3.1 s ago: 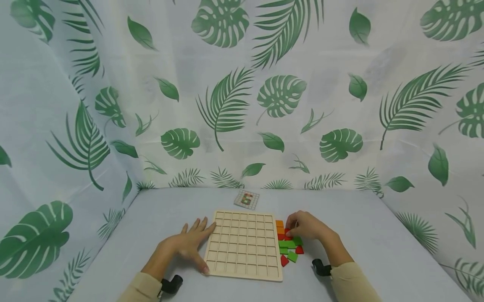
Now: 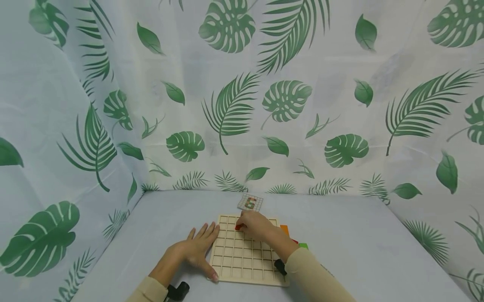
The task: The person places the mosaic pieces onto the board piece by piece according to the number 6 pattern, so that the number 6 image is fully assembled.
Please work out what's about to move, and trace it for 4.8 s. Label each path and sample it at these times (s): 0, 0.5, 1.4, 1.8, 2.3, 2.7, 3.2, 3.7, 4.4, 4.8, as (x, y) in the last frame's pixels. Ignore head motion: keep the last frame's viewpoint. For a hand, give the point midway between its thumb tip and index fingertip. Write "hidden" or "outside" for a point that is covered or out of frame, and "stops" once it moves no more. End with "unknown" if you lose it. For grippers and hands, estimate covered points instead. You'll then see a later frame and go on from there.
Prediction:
orange square tile: (284, 228) (284, 228) (284, 228) (284, 228) (284, 228) (285, 229) (285, 227) (282, 215) (256, 219) (254, 222)
right hand: (246, 229) (246, 228) (255, 224) (279, 213) (290, 224) (292, 228) (291, 226) (288, 214) (263, 220) (260, 223)

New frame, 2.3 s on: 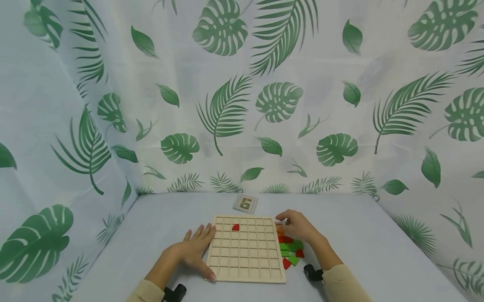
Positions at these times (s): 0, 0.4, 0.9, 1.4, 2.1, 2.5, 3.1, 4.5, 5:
orange square tile: (280, 227) (280, 227) (280, 225) (277, 213) (252, 219) (249, 221) (245, 226) stops
right hand: (285, 222) (287, 227) (286, 224) (283, 213) (258, 219) (256, 222) (251, 225) (250, 227) (258, 214)

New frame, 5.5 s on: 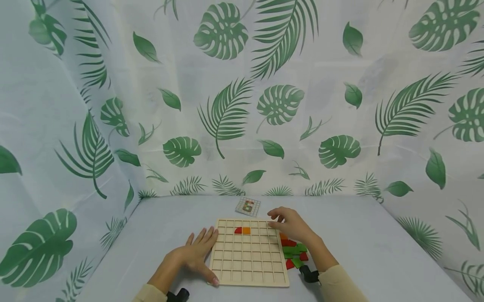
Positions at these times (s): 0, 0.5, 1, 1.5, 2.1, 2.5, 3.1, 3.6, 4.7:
red quarter-circle tile: (291, 243) (291, 243) (291, 243) (292, 243) (292, 241) (285, 220) (267, 214) (257, 223) (254, 231)
right hand: (275, 218) (285, 227) (295, 238) (298, 242) (298, 241) (290, 222) (271, 215) (263, 221) (261, 229)

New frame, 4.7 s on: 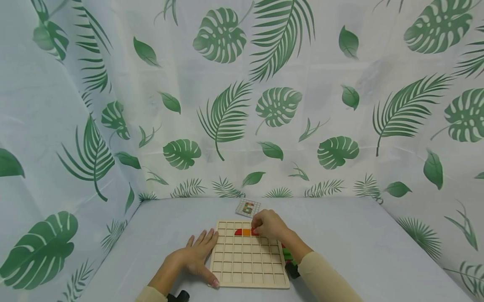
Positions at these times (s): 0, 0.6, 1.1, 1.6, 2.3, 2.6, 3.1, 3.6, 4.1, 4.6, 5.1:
green square tile: (286, 251) (286, 251) (286, 251) (286, 251) (286, 251) (286, 251) (287, 251) (287, 250) (278, 236) (265, 229) (252, 230)
right hand: (261, 230) (260, 232) (261, 233) (265, 226) (288, 238) (292, 246) (295, 251) (295, 252) (284, 237) (271, 230) (258, 231)

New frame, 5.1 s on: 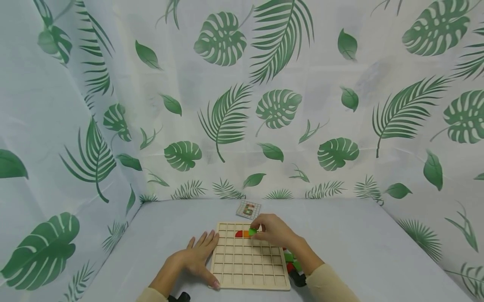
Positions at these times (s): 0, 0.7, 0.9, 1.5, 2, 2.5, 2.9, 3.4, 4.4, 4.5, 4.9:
green square tile: (253, 232) (243, 236) (241, 238) (239, 241) stops
right hand: (259, 232) (250, 237) (248, 239) (246, 241) (245, 242) (246, 244) (247, 243) (264, 228) (288, 229) (289, 230) (291, 234)

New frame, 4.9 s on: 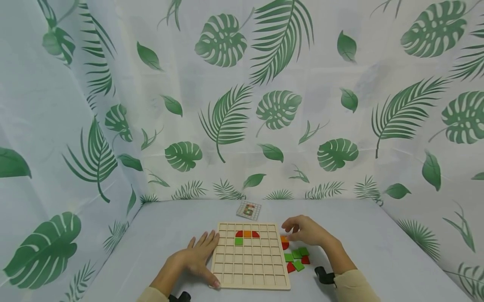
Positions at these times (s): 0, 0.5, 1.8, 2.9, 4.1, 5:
orange square tile: (284, 239) (284, 239) (281, 226) (252, 232) (239, 242) (238, 249)
right hand: (291, 234) (292, 238) (288, 226) (260, 233) (246, 242) (245, 250)

